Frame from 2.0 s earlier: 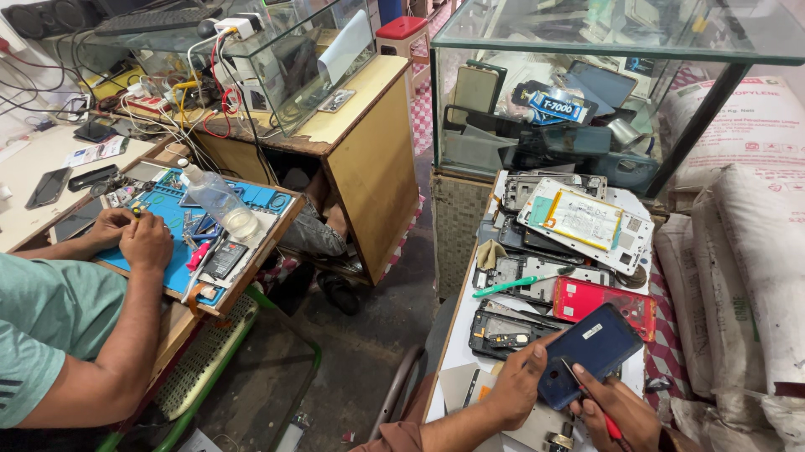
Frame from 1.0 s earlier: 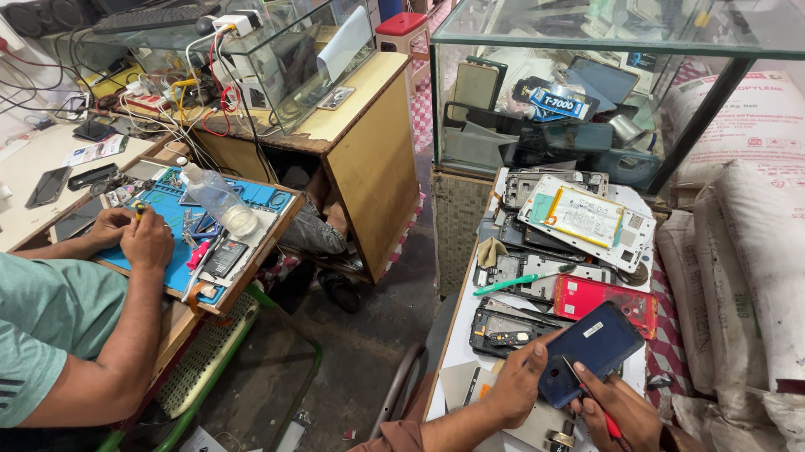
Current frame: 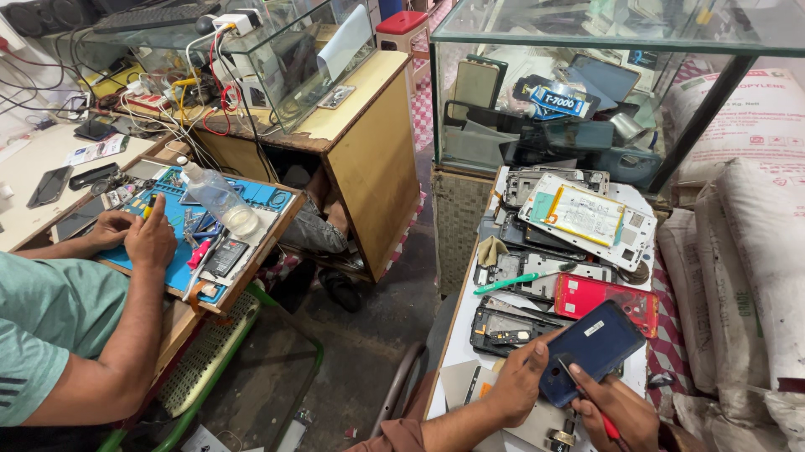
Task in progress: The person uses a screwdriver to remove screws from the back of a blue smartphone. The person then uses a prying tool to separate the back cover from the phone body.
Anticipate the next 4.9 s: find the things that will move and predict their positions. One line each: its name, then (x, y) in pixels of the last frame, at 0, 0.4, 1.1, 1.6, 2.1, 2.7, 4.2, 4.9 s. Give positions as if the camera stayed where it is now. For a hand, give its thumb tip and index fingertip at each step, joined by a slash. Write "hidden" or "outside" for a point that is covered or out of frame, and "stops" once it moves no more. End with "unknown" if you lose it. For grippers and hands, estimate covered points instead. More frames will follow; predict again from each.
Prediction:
red-handled screwdriver: (601, 414) (608, 411) (613, 406) (605, 415) (608, 412) (615, 406) (605, 413) (609, 410)
right hand: (588, 395)/(580, 365) (590, 390)/(584, 361) (600, 385)/(595, 355) (589, 393)/(582, 364) (592, 393)/(588, 361) (600, 385)/(596, 354) (590, 393)/(585, 364) (595, 392)/(587, 361)

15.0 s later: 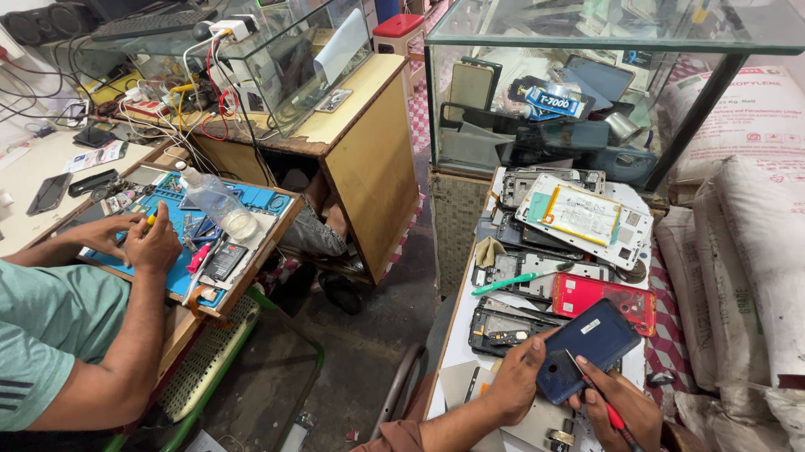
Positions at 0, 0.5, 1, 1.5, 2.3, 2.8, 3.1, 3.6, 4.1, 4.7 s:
dark blue smartphone: (585, 352) (585, 351) (585, 351) (586, 350) (594, 345) (593, 347) (591, 358) (588, 370) (587, 364) (595, 365)
red-handled screwdriver: (608, 407) (608, 406) (608, 405) (608, 405) (617, 408) (613, 420) (625, 420) (637, 415) (630, 410) (624, 416)
left hand: (533, 336)/(572, 334) (532, 336)/(574, 333) (532, 336)/(569, 332) (532, 335)/(574, 334) (544, 340)/(566, 329) (566, 345)/(577, 327) (580, 375)/(580, 341) (561, 372)/(575, 355) (559, 362)/(577, 344) (551, 344)/(578, 337)
right hand: (590, 386)/(587, 356) (590, 385)/(586, 356) (591, 386)/(586, 357) (590, 385)/(586, 356) (597, 379)/(598, 351) (599, 399)/(598, 374) (609, 399)/(610, 372) (616, 392)/(621, 365) (613, 388)/(614, 362) (605, 388)/(613, 369)

